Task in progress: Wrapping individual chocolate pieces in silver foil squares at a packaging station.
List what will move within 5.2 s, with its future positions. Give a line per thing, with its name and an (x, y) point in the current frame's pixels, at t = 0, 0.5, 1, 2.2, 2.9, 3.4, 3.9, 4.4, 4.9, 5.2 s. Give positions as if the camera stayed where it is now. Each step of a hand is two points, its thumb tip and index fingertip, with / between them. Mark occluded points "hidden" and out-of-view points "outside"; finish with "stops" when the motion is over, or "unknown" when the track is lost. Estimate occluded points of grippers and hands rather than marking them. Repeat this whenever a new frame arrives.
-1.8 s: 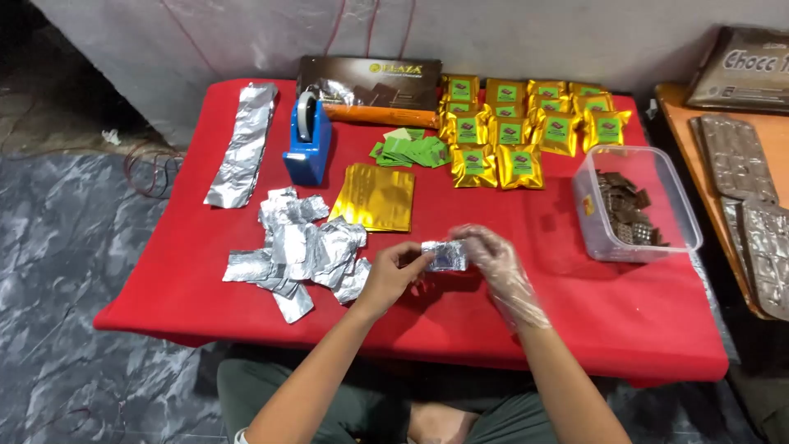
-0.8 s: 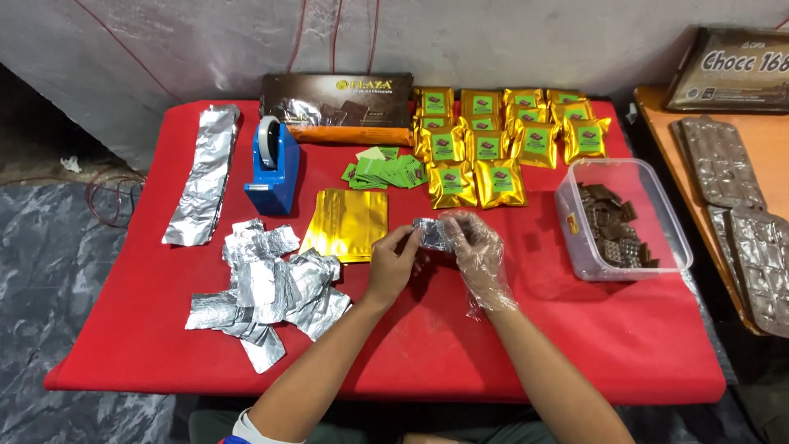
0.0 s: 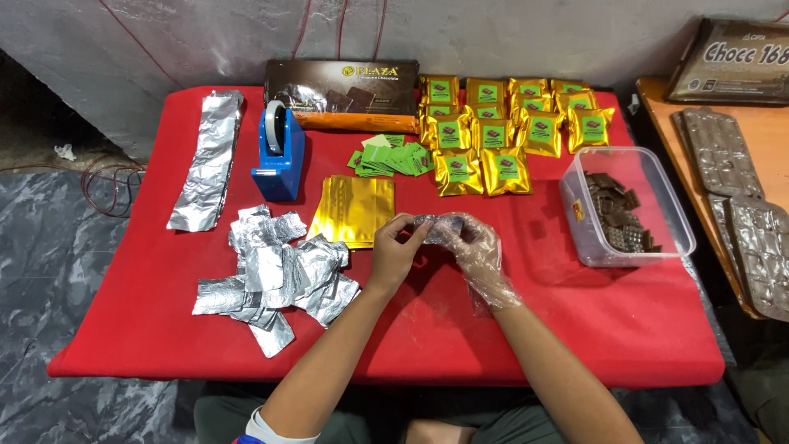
left hand: (431, 225)/(426, 231) (420, 215)/(417, 225) (428, 222)/(422, 229) (428, 222)/(427, 225) (425, 222)/(425, 226) (416, 217)/(422, 225) (416, 214)/(418, 221) (425, 219)/(425, 234) (431, 225)/(432, 234) (420, 220)/(428, 234)
right hand: (432, 228)/(440, 219) (424, 228)/(431, 233) (446, 213)/(446, 238) (424, 235)/(429, 234) (438, 223)/(441, 217) (454, 214)/(450, 220) (427, 228)/(434, 233) (441, 217)/(441, 232) stops

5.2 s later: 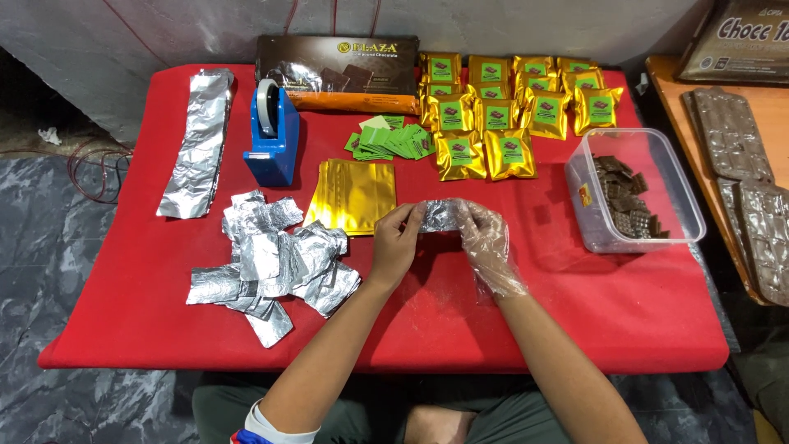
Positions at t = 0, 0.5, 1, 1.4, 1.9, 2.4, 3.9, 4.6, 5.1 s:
silver foil square: (439, 216) (440, 217) (438, 209) (441, 205) (441, 205) (436, 209) (474, 228) (475, 228) (467, 219)
left hand: (422, 206)/(431, 220) (426, 207)/(431, 207) (420, 202)/(424, 204) (421, 205)/(415, 231) (415, 203)/(423, 220) (421, 199)/(423, 227) (449, 227)/(457, 233) (452, 226)/(452, 247) (454, 211)/(457, 216)
right hand: (450, 198)/(445, 211) (453, 197)/(448, 207) (447, 206)/(445, 209) (462, 199)/(457, 210) (458, 201)/(455, 217) (455, 203)/(450, 219) (499, 213)/(497, 211) (501, 212)/(499, 210) (596, 214)/(588, 209)

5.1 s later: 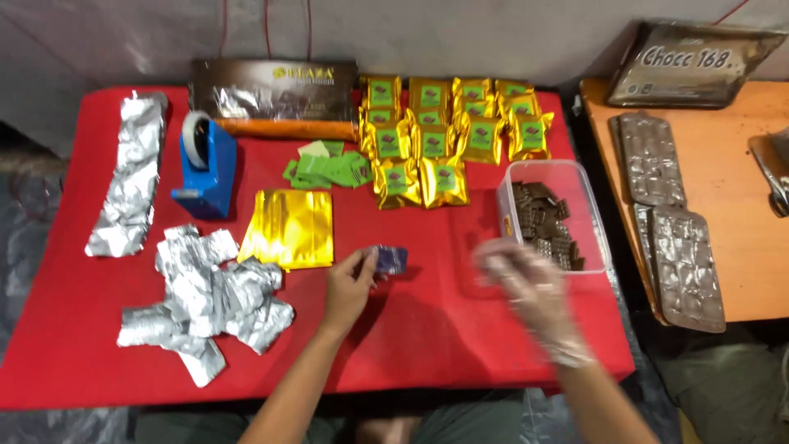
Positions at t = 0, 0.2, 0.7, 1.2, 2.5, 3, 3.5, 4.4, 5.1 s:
silver foil square: (388, 260) (386, 263) (378, 268) (354, 275) (342, 283) (347, 287) (353, 286) (358, 288) (340, 284)
left hand: (373, 255)/(379, 258) (365, 256)/(377, 270) (357, 261)/(371, 274) (335, 270)/(350, 279) (326, 277)/(345, 279) (343, 294)/(348, 278) (335, 288)/(344, 279) (340, 295)/(346, 276) (342, 292)/(339, 284)
right hand: (481, 260)/(477, 253) (530, 203)/(532, 192) (499, 210)/(505, 203) (495, 212)/(496, 197) (337, 305)/(348, 263) (335, 308)/(343, 269) (342, 298)/(352, 270) (344, 299)/(353, 272) (337, 307)/(341, 283)

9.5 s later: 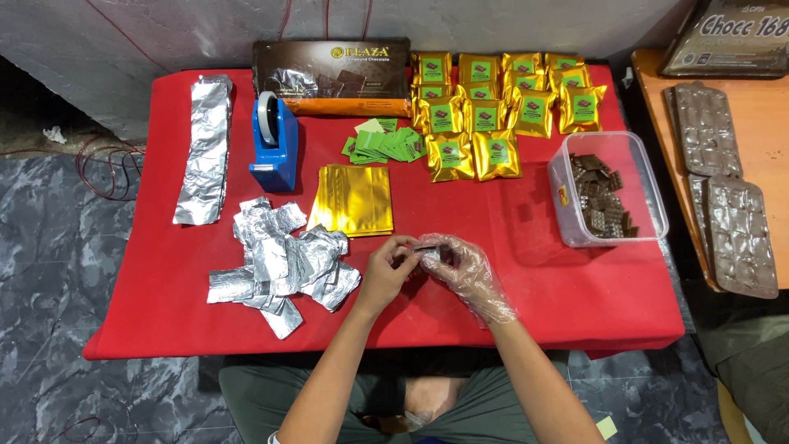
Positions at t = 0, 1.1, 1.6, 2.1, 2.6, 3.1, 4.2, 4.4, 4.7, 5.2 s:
right hand: (411, 263)/(417, 243) (423, 256)/(424, 244) (416, 264)/(421, 244) (424, 254)/(425, 243) (426, 252)/(424, 242) (416, 262)/(421, 248) (428, 251)/(431, 243) (412, 271)/(426, 239) (417, 260)/(425, 238) (418, 260)/(426, 240)

